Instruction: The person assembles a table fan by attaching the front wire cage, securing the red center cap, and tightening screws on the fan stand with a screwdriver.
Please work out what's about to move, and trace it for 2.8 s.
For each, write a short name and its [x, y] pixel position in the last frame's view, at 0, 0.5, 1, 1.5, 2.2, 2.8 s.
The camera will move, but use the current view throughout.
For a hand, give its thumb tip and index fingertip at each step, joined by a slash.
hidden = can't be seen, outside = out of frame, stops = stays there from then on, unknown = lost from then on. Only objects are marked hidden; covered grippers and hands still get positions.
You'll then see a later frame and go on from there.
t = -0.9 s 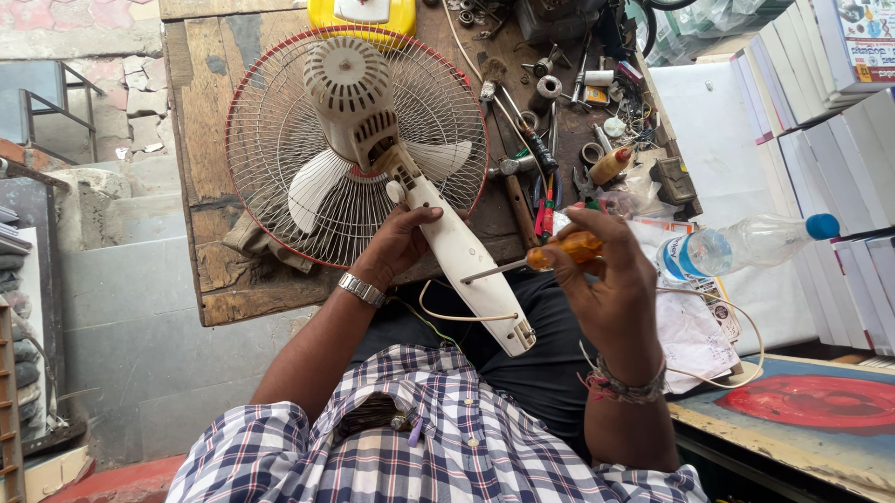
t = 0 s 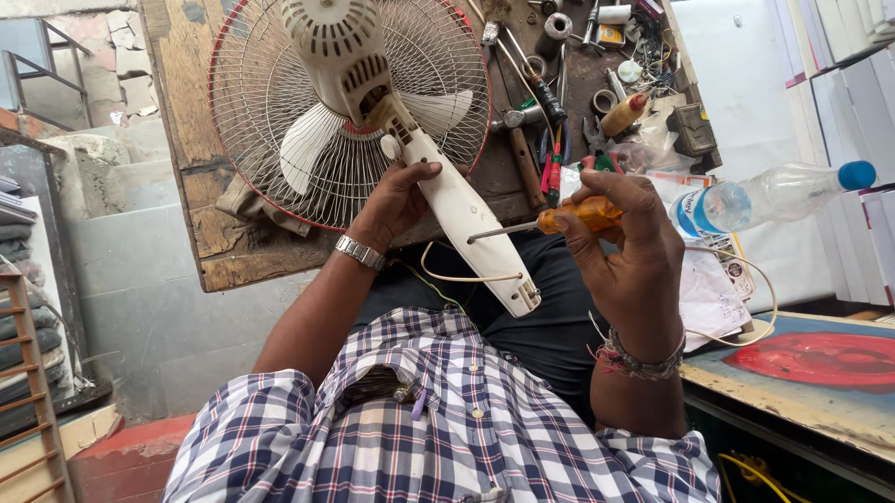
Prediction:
white table fan with wire cage: [372, 123] [372, 122] [376, 111] [373, 108] [326, 71] [326, 67]
orange-handled screwdriver: [551, 222] [540, 221] [553, 203] [535, 196] [490, 122] [480, 105]
left hand: [437, 167]/[441, 154] [436, 167]/[440, 156] [439, 167]/[438, 164] [471, 203]/[455, 183] [432, 141]/[421, 127] [434, 155]/[367, 126]
right hand: [559, 217]/[589, 175] [537, 212]/[577, 167] [582, 187]/[591, 140] [600, 137]/[580, 155] [508, 95]/[535, 93] [483, 95]/[481, 78]

